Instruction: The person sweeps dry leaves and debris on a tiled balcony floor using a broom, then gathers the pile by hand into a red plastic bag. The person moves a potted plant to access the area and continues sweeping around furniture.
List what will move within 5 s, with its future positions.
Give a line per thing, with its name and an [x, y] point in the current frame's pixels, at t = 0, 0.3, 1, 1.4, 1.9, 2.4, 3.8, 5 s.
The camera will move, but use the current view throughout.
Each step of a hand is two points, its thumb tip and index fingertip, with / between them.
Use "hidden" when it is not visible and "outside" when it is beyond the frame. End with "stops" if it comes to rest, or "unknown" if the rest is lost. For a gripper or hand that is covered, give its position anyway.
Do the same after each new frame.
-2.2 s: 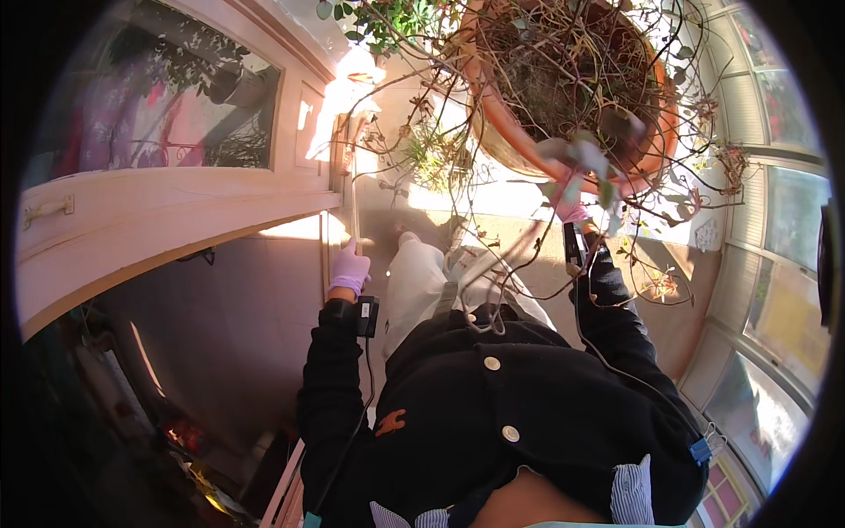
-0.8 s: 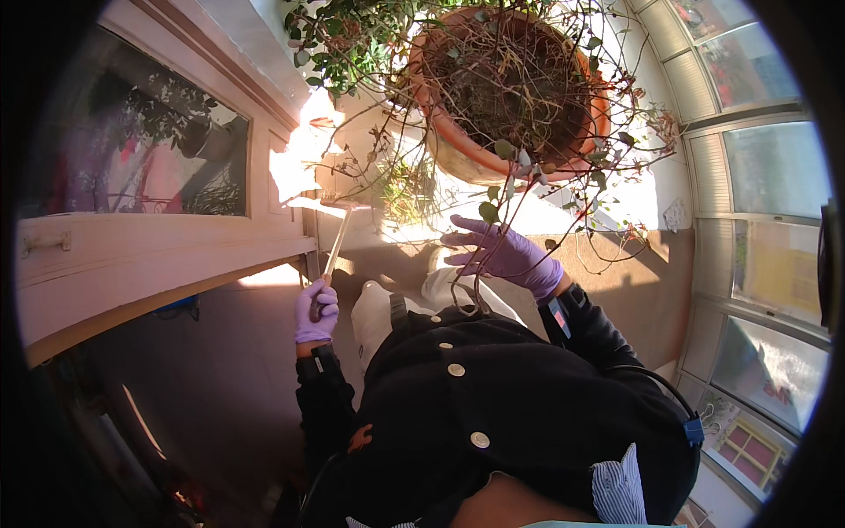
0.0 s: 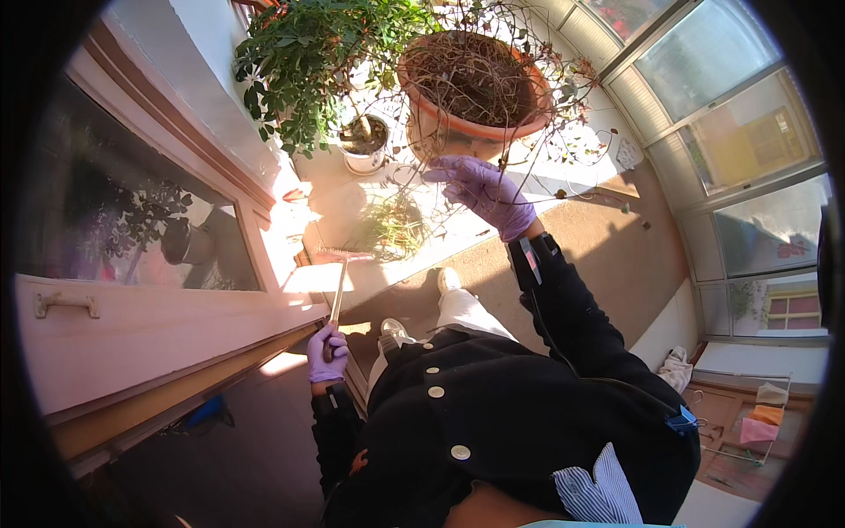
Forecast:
broom with wooden handle and red head: [339, 293] [342, 300] [353, 298] [359, 295] [370, 286] [375, 286] [378, 294] [354, 309]
left hand: [330, 321]/[332, 324] [328, 331]/[331, 332] [327, 324]/[331, 331] [332, 321]/[337, 325] [343, 313]/[350, 316] [348, 312]/[356, 313] [356, 324]/[366, 322] [342, 340]/[347, 340]
right hand: [461, 182]/[441, 164] [533, 185]/[517, 168] [569, 139]/[546, 142] [544, 131]/[546, 121] [608, 101]/[599, 97] [568, 87]/[561, 87] [575, 83]/[564, 71] [444, 10]/outside

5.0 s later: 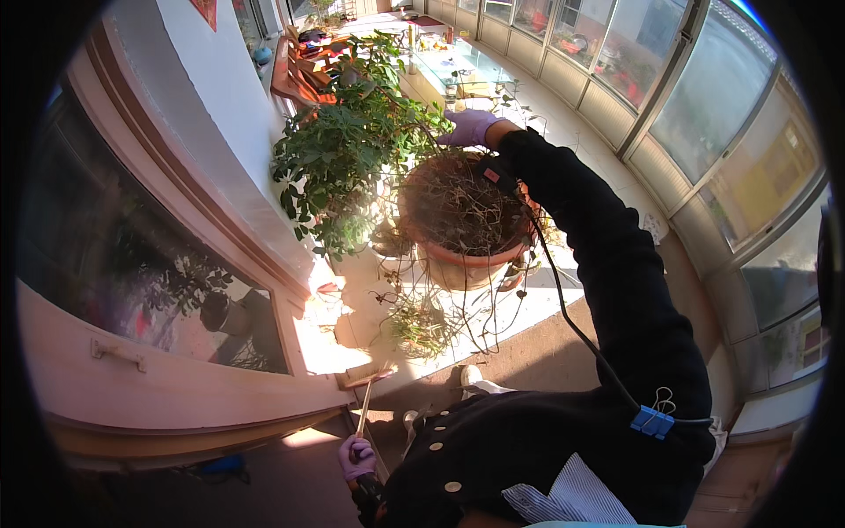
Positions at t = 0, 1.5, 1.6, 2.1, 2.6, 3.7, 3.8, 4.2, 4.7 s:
right hand: [438, 137]/[451, 121] [380, 211]/[386, 195] [383, 210]/[388, 197] [379, 216]/[374, 199] [433, 85]/[433, 79] [372, 174]/[382, 153] [353, 154]/[358, 120] [359, 144]/[366, 125] [446, 157]/[446, 155]

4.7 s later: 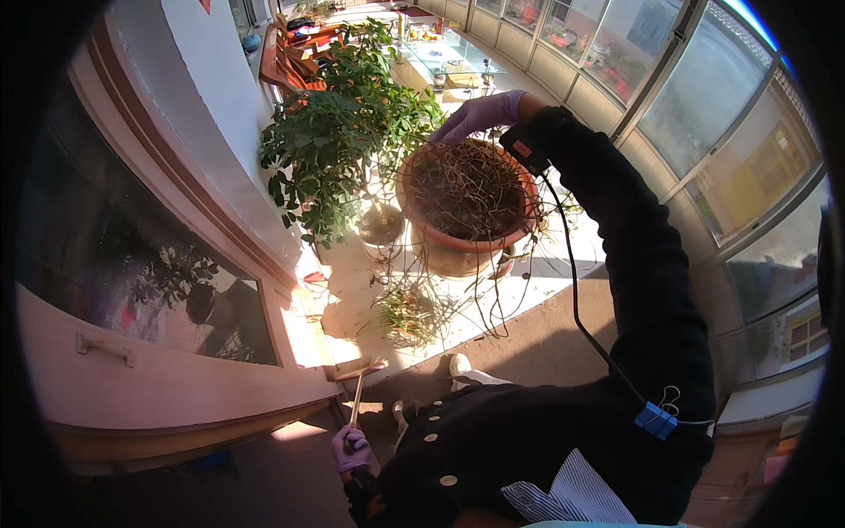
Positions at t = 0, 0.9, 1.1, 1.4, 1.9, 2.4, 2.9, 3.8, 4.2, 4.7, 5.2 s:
broom with wooden handle and red head: [358, 397] [374, 396] [373, 396] [372, 397] [371, 397] [373, 394] [372, 372] [351, 373] [347, 331] [332, 309] [370, 273]
left hand: [348, 418]/[350, 418] [360, 416]/[364, 414] [360, 418]/[364, 415] [359, 419]/[363, 417] [357, 417]/[362, 416] [361, 414]/[365, 414] [357, 388]/[364, 389] [368, 392]/[377, 395] [340, 453]/[348, 452] stops
right hand: [449, 138]/[447, 138] [494, 165]/[500, 164] [494, 162]/[500, 163] [508, 114]/[507, 121] [458, 111]/[462, 129] [604, 76]/[608, 57] [615, 273]/[590, 267] [363, 390]/[369, 400] [377, 317]/[373, 321] [340, 326]/[340, 326] [378, 279]/[376, 280]

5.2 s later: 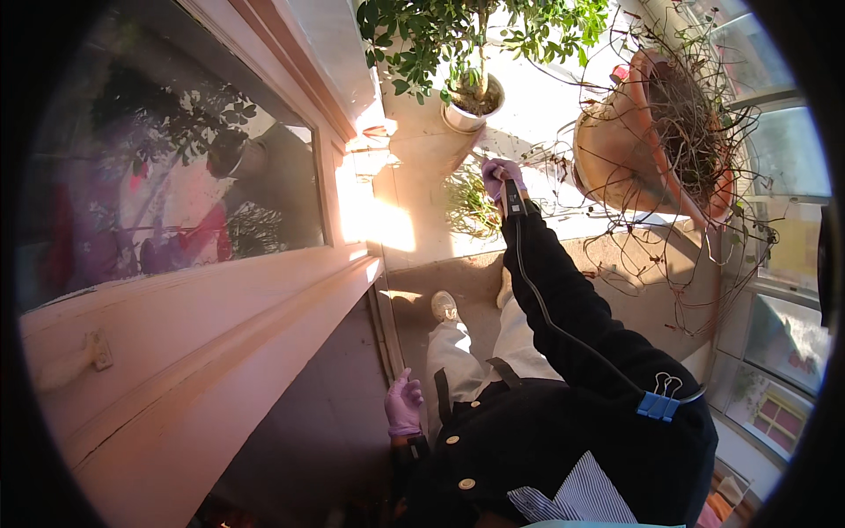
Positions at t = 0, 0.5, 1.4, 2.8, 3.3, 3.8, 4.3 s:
broom with wooden handle and red head: [483, 152] [468, 197] [512, 324] [664, 282] [647, 306] [663, 323] [687, 269]
left hand: [402, 377]/[408, 371] [393, 369]/[402, 361] [409, 354]/[417, 349] [560, 377]/[557, 370] [578, 365]/[572, 360] [597, 338]/[593, 335] [603, 302]/[598, 300]
right hand: [494, 163]/[488, 162] [467, 250]/[473, 251] [539, 368]/[537, 363] [663, 323]/[658, 314] [658, 324]/[655, 324] [678, 355]/[673, 349] [692, 318]/[689, 310]

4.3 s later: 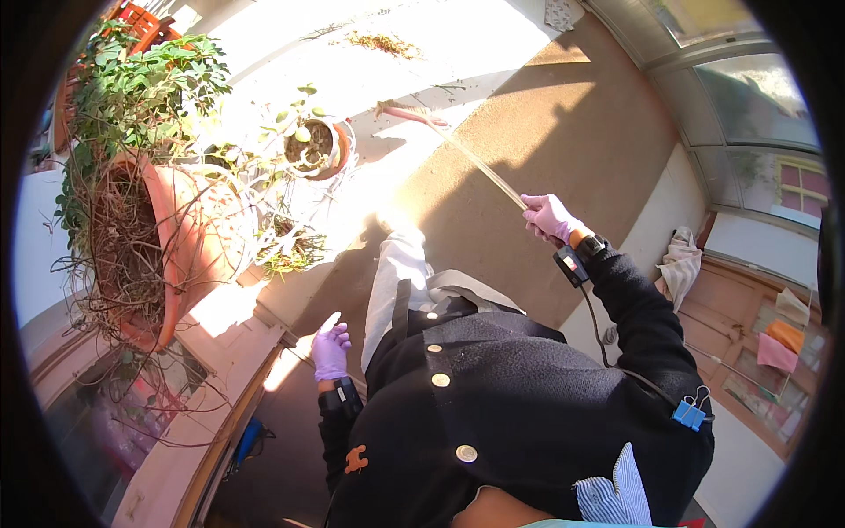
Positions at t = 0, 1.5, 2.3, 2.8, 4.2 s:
broom with wooden handle and red head: [473, 158] [447, 25] [379, 19] [333, 21] [285, 25]
left hand: [332, 318]/[338, 311] [410, 195]/[413, 192] [390, 151]/[396, 149] [355, 184]/[358, 176] [397, 71]/[400, 73]
right hand: [526, 215]/[522, 201] [508, 36]/[501, 39] [447, 19]/[447, 19] [369, 11]/[370, 7] outside

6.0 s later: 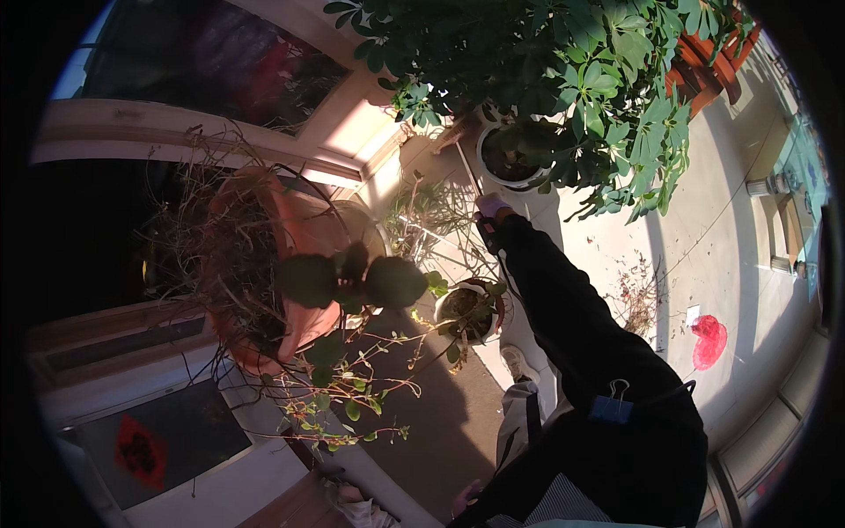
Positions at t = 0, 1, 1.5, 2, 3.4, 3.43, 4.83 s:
broom with wooden handle and red head: [467, 168] [634, 339] [542, 311] [582, 375] [664, 325] [668, 323] [698, 249]
left hand: [475, 475]/[485, 471] [447, 441]/[456, 439] [443, 451]/[452, 446] [438, 451]/[449, 444] [453, 452]/[461, 446] [462, 450]/[470, 444] [499, 436]/[506, 430]
right hand: [470, 201]/[468, 211] [663, 384]/[663, 386] [585, 345]/[588, 351] [626, 431]/[628, 425] [667, 360]/[663, 366] [671, 363]/[666, 366] [704, 292]/[697, 297]

